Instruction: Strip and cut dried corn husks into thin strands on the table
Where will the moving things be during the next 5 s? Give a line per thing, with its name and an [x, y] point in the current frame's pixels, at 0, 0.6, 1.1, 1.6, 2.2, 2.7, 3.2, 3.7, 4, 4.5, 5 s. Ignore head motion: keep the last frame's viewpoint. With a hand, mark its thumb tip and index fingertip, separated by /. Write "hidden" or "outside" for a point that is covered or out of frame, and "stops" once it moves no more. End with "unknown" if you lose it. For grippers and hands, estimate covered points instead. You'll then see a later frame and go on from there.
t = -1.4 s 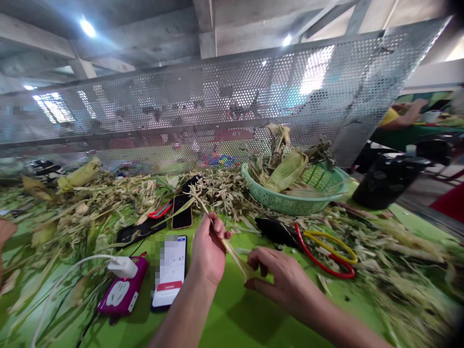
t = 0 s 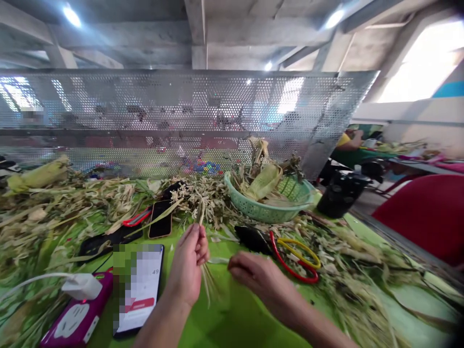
bunch of thin corn husk strands: [201, 249] [202, 252] [218, 260] [223, 264] [207, 257] [206, 253] [213, 255] [206, 251] [229, 267] [202, 251] [221, 247]
black twine bundle: [252, 239] [261, 226] [253, 235] [246, 240] [258, 234] [260, 235] [253, 233] [253, 233] [253, 233] [255, 244] [245, 226]
thin black string: hidden hidden hidden hidden [232, 233] [232, 237] [233, 242] [242, 248] [238, 251] [228, 233] [231, 253]
left hand: [202, 224]/[205, 235] [204, 225]/[210, 236] [222, 235]/[229, 240] [233, 241]/[234, 250] [213, 228]/[210, 239] [210, 228]/[209, 238] [223, 236]/[222, 244] [211, 227]/[213, 235] [239, 244]/[242, 254] [206, 226]/[212, 239] [226, 243]/[230, 259]
right hand: [234, 267]/[234, 276] [259, 229]/[258, 218] [263, 230]/[255, 221] [254, 240]/[247, 223] [261, 235]/[255, 222] [260, 237]/[258, 226] [242, 250]/[237, 249] [249, 248]/[251, 253] [245, 255]/[242, 257] [256, 241]/[257, 245] [266, 236]/[261, 212]

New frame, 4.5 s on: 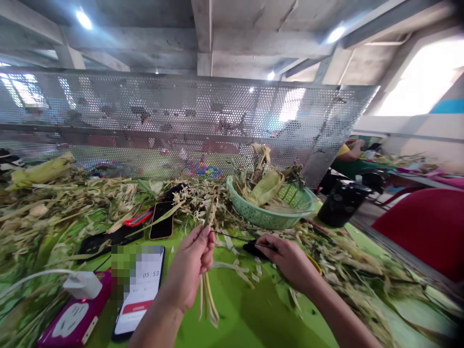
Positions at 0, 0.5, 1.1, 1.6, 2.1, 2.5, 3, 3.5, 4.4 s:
bunch of thin corn husk strands: [207, 253] [224, 250] [239, 265] [224, 257] [217, 257] [218, 262] [211, 262] [230, 261] [257, 302]
black twine bundle: [257, 249] [247, 230] stops
thin black string: [231, 237] [235, 257] [246, 262] [239, 255] [232, 249] [235, 251] [236, 256] [244, 252] [262, 283]
left hand: [211, 228]/[216, 241] [230, 246]/[233, 263] [245, 259]/[243, 281] [237, 250]/[238, 261] [226, 241]/[227, 252] [226, 245]/[225, 259] [217, 236]/[225, 246] [239, 253]/[245, 267] [247, 303]/[263, 328]
right hand: [258, 246]/[258, 250] [269, 242]/[264, 217] [244, 252]/[258, 267] [253, 224]/[260, 243] [243, 242]/[239, 242] [245, 249]/[248, 253] [249, 256]/[251, 263] [252, 248]/[252, 253] [268, 264]/[270, 270]

